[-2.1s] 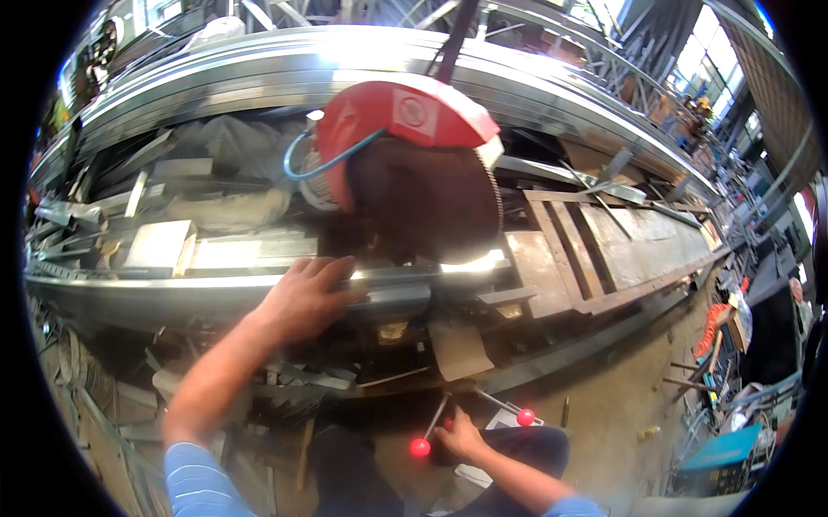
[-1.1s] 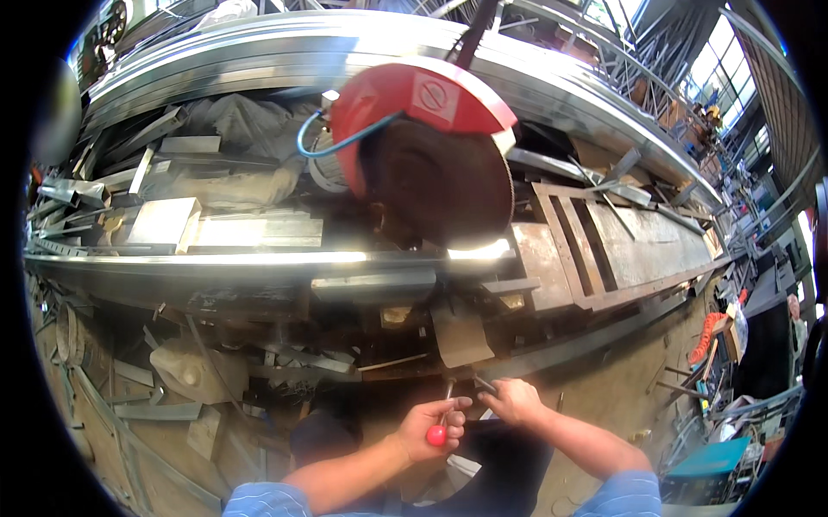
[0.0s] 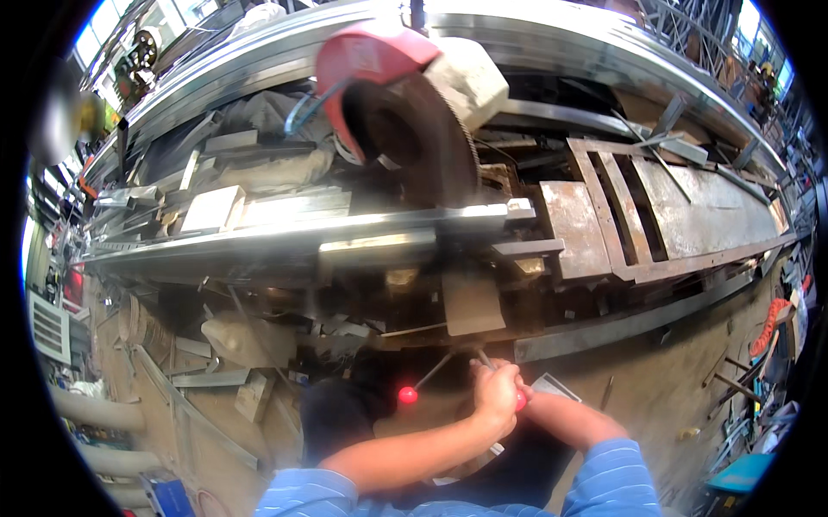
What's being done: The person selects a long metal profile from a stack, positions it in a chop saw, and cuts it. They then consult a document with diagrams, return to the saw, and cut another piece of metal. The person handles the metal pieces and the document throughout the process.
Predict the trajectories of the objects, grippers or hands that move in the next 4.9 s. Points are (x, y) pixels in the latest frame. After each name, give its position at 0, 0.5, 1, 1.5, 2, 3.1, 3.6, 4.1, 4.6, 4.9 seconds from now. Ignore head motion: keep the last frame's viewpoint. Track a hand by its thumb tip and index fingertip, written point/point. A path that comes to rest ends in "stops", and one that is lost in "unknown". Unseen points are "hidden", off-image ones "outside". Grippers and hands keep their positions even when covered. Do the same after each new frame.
chop saw head with red guard and lever: (384, 80) (384, 80) (430, 82) (431, 82) (429, 84) (425, 84) (425, 88) (431, 83) stops
left hand: (512, 367)/(510, 367) (296, 215)/(287, 212) (309, 209)/(304, 220) (307, 208)/(303, 218) (306, 211)/(304, 221) (303, 212)/(299, 221) stops
right hand: (469, 380)/(466, 383) (558, 243)/(565, 229) unknown

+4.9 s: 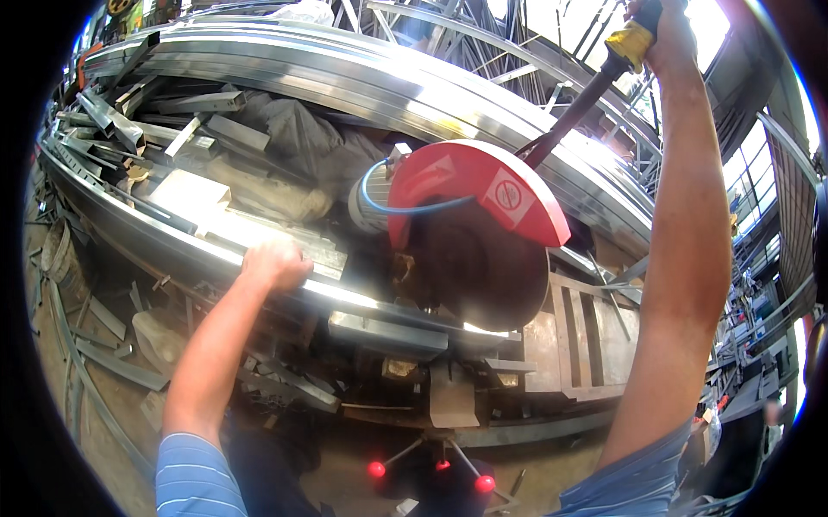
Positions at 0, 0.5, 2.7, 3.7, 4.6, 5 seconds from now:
vise handwheel with three red knobs: (436, 452) (436, 452) (436, 452) (428, 460) (429, 484) (430, 472)
chop saw head with red guard and lever: (476, 196) (476, 199) hidden (466, 230) stops
left hand: (302, 265)/(291, 269) (302, 264)/(290, 269) (284, 316)/(284, 314) (274, 318)/(278, 307) (276, 314)/(280, 306) (275, 321)/(279, 310)

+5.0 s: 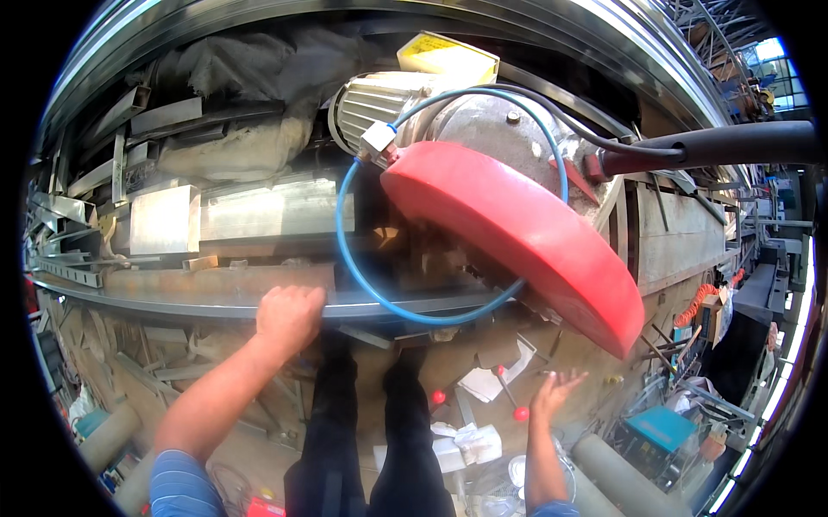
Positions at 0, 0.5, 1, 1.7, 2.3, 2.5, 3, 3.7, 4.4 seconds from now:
long silver metal profile: (246, 310) (243, 312) (230, 309) (236, 323) (220, 317) (219, 315) (227, 318) (241, 319) (241, 323)
short rectangular metal tube: (362, 336) (362, 336) (360, 337) (363, 405) (356, 321) (352, 317) (371, 314) (382, 318) (380, 313)
left hand: (313, 314)/(311, 308) (319, 317)/(323, 301) (377, 360)/(361, 328) (351, 423)/(339, 397) (317, 344)/(309, 314) (312, 340)/(311, 313) (321, 341)/(346, 306) (317, 366)/(331, 318) (217, 334)/(235, 317)
right hand: (548, 376)/(580, 371) (406, 354)/(421, 318) (438, 313)/(428, 296) (432, 327)/(429, 311) (435, 336)/(433, 319) (435, 339)/(432, 324) (444, 337)/(440, 331) (409, 332)/(401, 308) (411, 332)/(402, 306)

